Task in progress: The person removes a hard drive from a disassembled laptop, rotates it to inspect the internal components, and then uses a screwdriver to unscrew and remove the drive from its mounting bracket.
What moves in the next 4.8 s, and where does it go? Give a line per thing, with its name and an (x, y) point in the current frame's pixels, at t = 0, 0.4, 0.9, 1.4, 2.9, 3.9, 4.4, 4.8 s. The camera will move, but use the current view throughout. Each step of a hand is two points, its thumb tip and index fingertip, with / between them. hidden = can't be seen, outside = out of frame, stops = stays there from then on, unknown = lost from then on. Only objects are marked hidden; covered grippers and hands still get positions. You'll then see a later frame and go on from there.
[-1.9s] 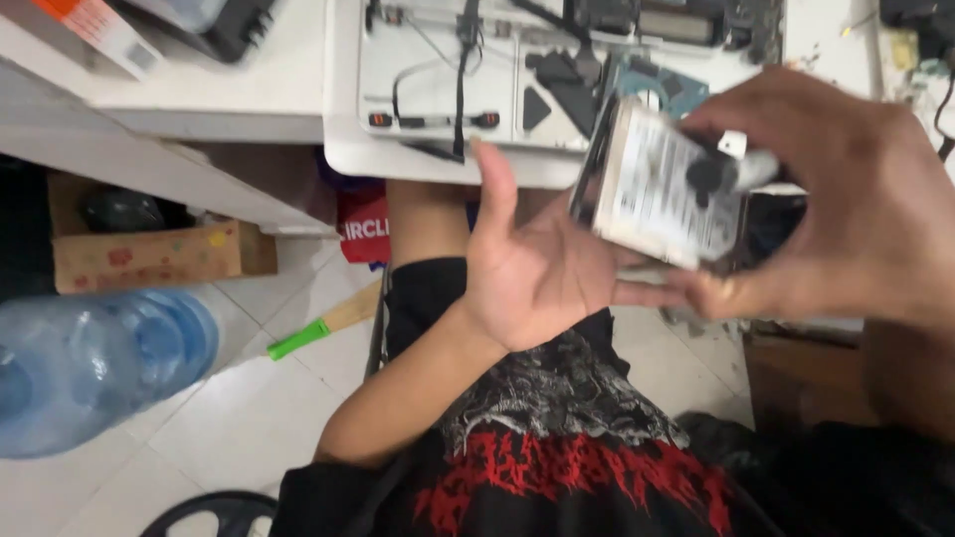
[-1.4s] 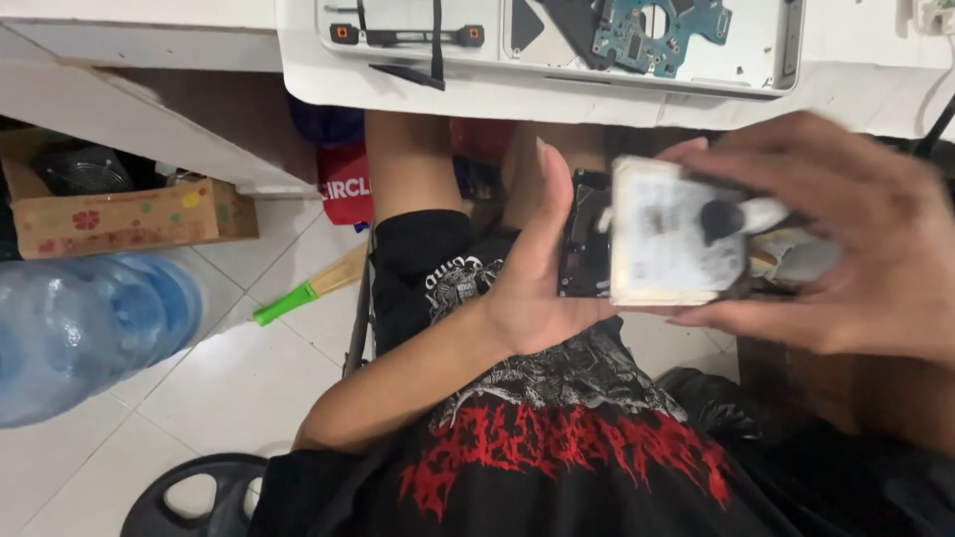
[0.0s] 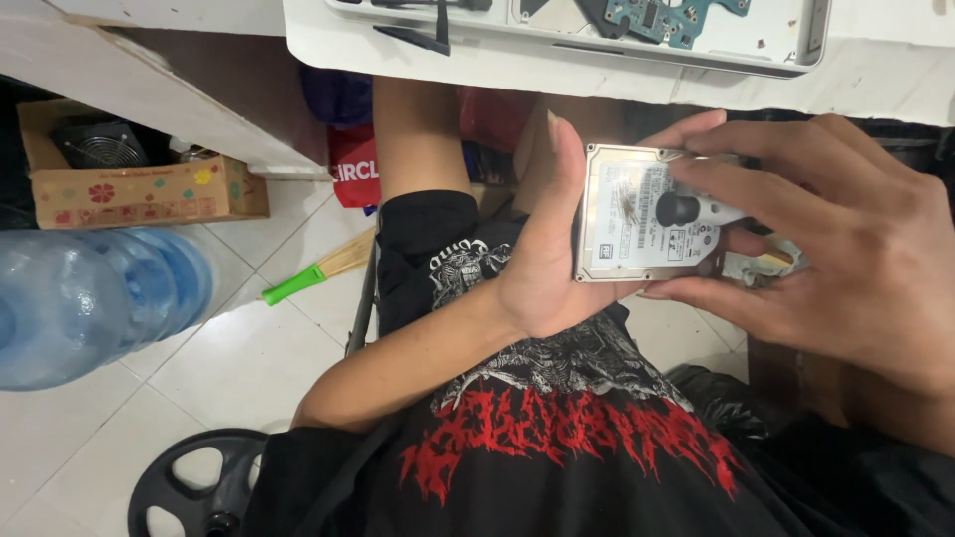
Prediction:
black hard drive body with platter: (649, 216) (643, 210) (624, 173) (649, 129) (711, 210) (706, 226) (756, 218) (748, 221)
silver hard drive cover with label: (657, 213) (654, 207) (650, 165) (691, 129) (756, 195) (769, 225) outside outside
white screwdriver with black cap: (704, 209) (695, 213) (695, 267) (743, 268) (848, 320) (799, 234) outside outside
left hand: (552, 122)/(727, 117) (637, 175)/(701, 139) (645, 120)/(693, 91) (714, 84)/(765, 45) (849, 308)/(825, 124) (679, 174)/(807, 204) (768, 176)/(844, 88) (779, 200)/(824, 90)
right hand: (644, 296)/(682, 167) (641, 282)/(664, 168) (703, 213)/(691, 194) (771, 225)/(747, 162) (782, 323)/(754, 164) (730, 345)/(760, 157) outside/(889, 89) outside/(950, 33)

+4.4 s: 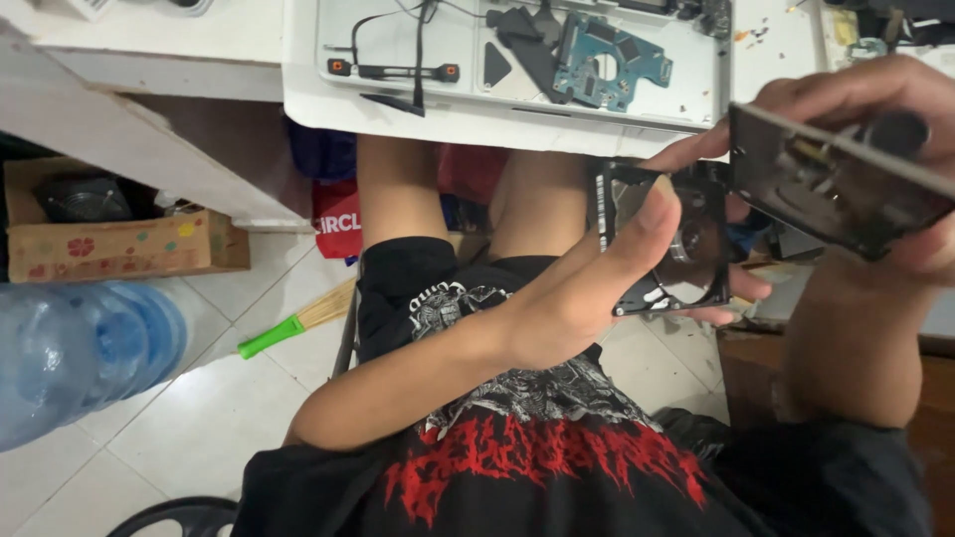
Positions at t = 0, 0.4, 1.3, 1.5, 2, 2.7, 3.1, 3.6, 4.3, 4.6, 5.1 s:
black hard drive body with platter: (666, 239) (660, 242) (652, 225) (652, 224) (661, 232) (654, 232) (652, 225) (643, 220) (623, 219) stops
silver hard drive cover with label: (839, 179) (865, 158) (788, 245) (789, 228) (768, 225) (761, 211) (735, 237) (733, 262) (694, 272) (689, 254) (691, 259)
white screwdriver with black cap: (891, 137) (927, 72) (816, 186) (817, 159) (793, 159) (786, 128) (759, 190) (780, 241) (747, 322) (711, 349) (705, 353)
left hand: (654, 200)/(726, 141) (666, 219)/(712, 142) (667, 199)/(671, 134) (678, 202)/(685, 135) (721, 235)/(740, 172) (701, 218)/(733, 166) (670, 216)/(722, 163) (677, 236)/(693, 130) (647, 248)/(697, 161) (624, 243)/(699, 253) (624, 240)/(691, 264)
right hand: (902, 259)/(754, 140) (954, 206)/(794, 101) (904, 297)/(730, 185) (903, 276)/(726, 164) (883, 275)/(702, 172) (884, 235)/(704, 149) (823, 332)/(702, 163) (794, 392)/(717, 211) (701, 359)/(721, 258) (728, 282)/(698, 274) (741, 289)/(704, 269)

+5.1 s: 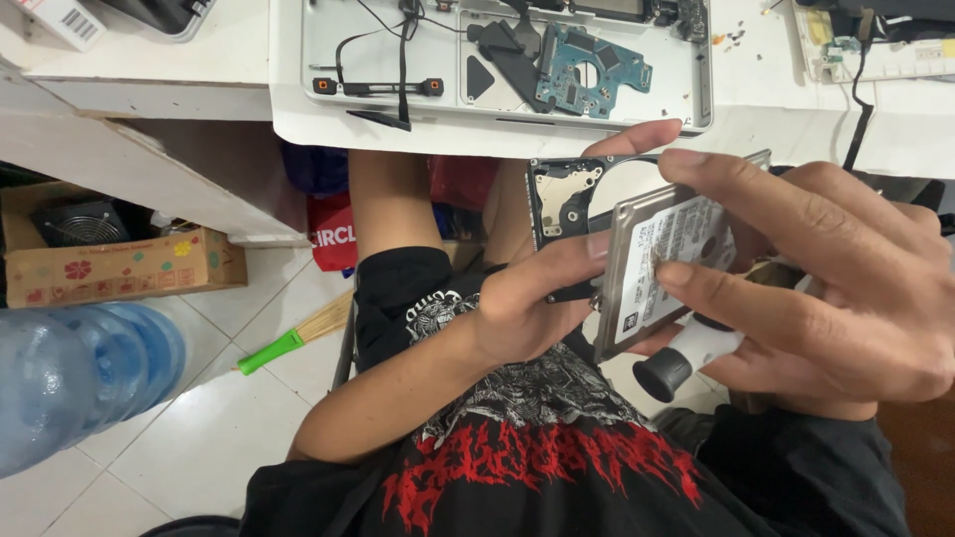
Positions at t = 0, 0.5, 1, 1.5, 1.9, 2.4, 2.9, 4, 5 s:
black hard drive body with platter: (601, 222) (600, 223) (607, 223) (607, 220) (624, 245) (606, 244) (597, 222) (620, 224) (618, 230)
silver hard drive cover with label: (671, 261) (674, 260) (881, 145) (763, 191) (637, 240) (620, 236) (607, 219) (709, 190) (706, 221)
white screwdriver with black cap: (689, 354) (700, 347) (758, 277) (826, 193) (640, 254) (629, 268) (619, 249) (726, 146) (742, 190)
left hand: (607, 244)/(673, 265) (609, 246)/(680, 257) (619, 232)/(649, 118) (552, 190)/(645, 124) (529, 196)/(656, 146) (534, 187)/(646, 131) (573, 181)/(649, 166) (537, 172)/(694, 188) (635, 207)/(656, 113)
right hand: (722, 289)/(683, 271) (683, 311)/(687, 262) outside/(887, 99) (748, 307)/(778, 131) (607, 343)/(615, 205) (591, 331)/(602, 219) (596, 305)/(596, 208) (777, 254)/(687, 152) (776, 332)/(690, 176)

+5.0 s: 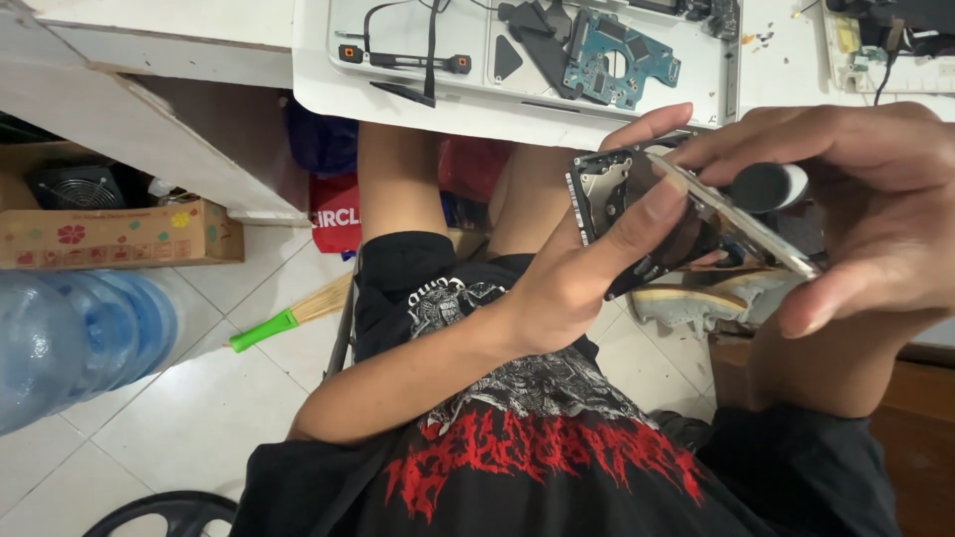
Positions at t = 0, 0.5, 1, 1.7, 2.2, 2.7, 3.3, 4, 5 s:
silver hard drive cover with label: (731, 216) (760, 228) (725, 230) (665, 218) (655, 217) (693, 218) (770, 198) (801, 210) (756, 214)
white screwdriver with black cap: (771, 186) (786, 195) (770, 204) (673, 220) (677, 252) (715, 221) (809, 162) (842, 176) (806, 195)
left hand: (667, 194)/(687, 104) (681, 202)/(707, 112) (640, 171)/(710, 109) (553, 153)/(689, 107) (551, 167)/(676, 102) (554, 179)/(730, 189) (667, 196)/(692, 122) (702, 194)/(703, 106) (612, 299)/(673, 170)
right hand: (795, 331)/(717, 170) (828, 348)/(720, 181) (744, 351)/(726, 165) (643, 315)/(651, 178) (610, 347)/(655, 186) (676, 345)/(677, 159) (873, 281)/(731, 136) (942, 315)/(742, 147) (817, 342)/(740, 146)

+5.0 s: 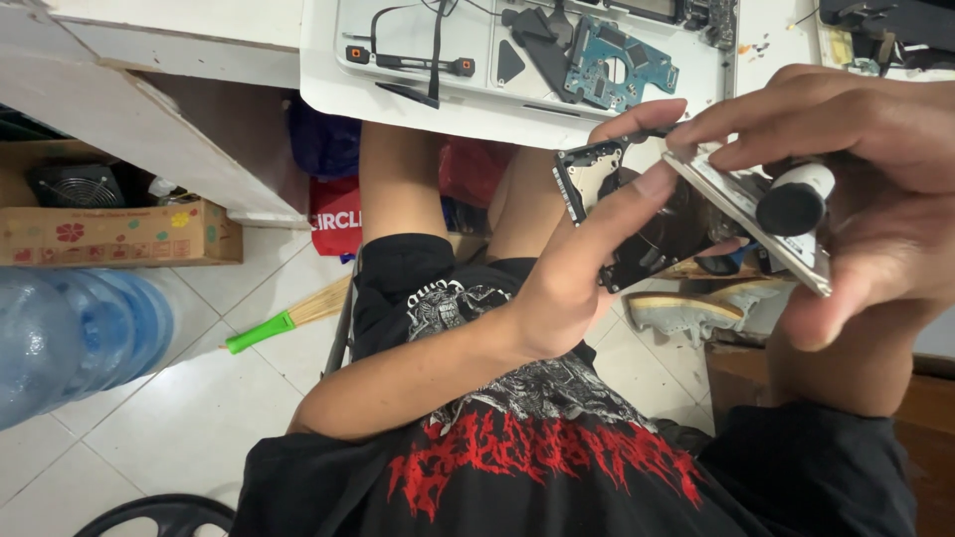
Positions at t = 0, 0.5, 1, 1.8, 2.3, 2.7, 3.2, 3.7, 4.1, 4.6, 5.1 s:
black hard drive body with platter: (652, 209) (676, 104) outside outside outside outside outside outside outside outside outside
silver hard drive cover with label: (749, 216) (755, 103) outside outside outside outside outside outside outside outside outside
white screwdriver with black cap: (797, 198) (801, 99) outside outside outside outside outside outside outside outside outside
left hand: (609, 297)/(669, 172) outside outside outside outside outside outside outside outside outside outside
right hand: (807, 341)/(734, 150) (766, 250)/(745, 21) outside outside outside outside outside outside outside outside outside

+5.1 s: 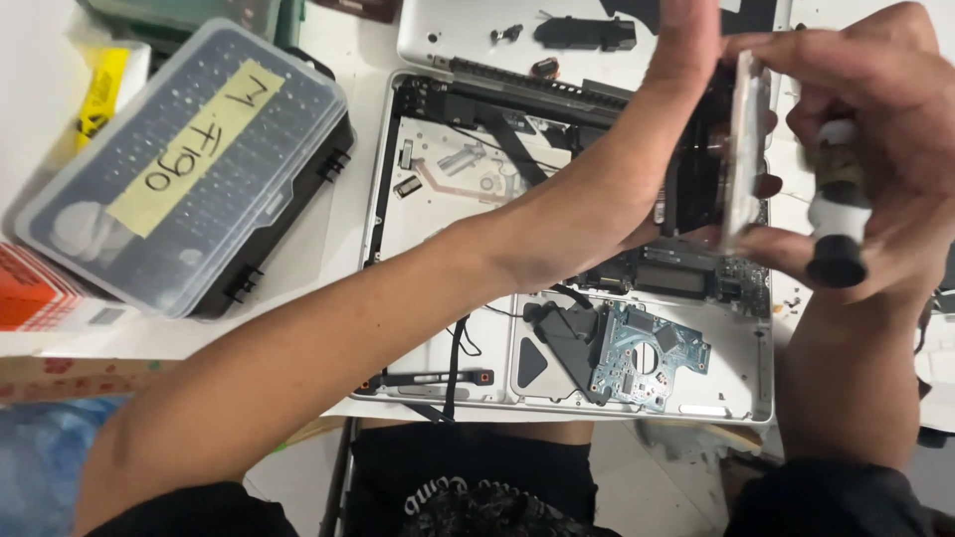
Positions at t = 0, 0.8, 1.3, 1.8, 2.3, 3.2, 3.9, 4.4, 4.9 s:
black hard drive body with platter: (698, 149) (706, 147) (697, 158) (708, 157) (707, 170) (711, 168) (705, 168) (695, 157) (687, 144)
silver hard drive cover with label: (742, 152) (756, 135) (729, 154) (761, 146) (840, 129) (788, 122) (769, 143) (803, 89) (747, 79)
white screwdriver with black cap: (839, 212) (844, 171) (813, 173) (847, 166) (843, 136) (835, 82) (823, 110) hidden hidden
left hand: (673, 13)/(831, 71) (671, 41)/(787, 25) (678, 30)/(821, 52) (722, 56)/(810, 81) (711, 48)/(787, 64) (682, 19)/(795, 150) (699, 18)/(806, 110) outside/(778, 116) outside/(766, 101)
right hand: (738, 258)/(798, 39) (777, 224)/(769, 47) (743, 239)/(733, 89) (781, 237)/(756, 59) (881, 212)/(796, 40) (864, 199)/(768, 61) (846, 224)/(774, 77) (891, 81)/(788, 77) (820, 61)/(740, 60)

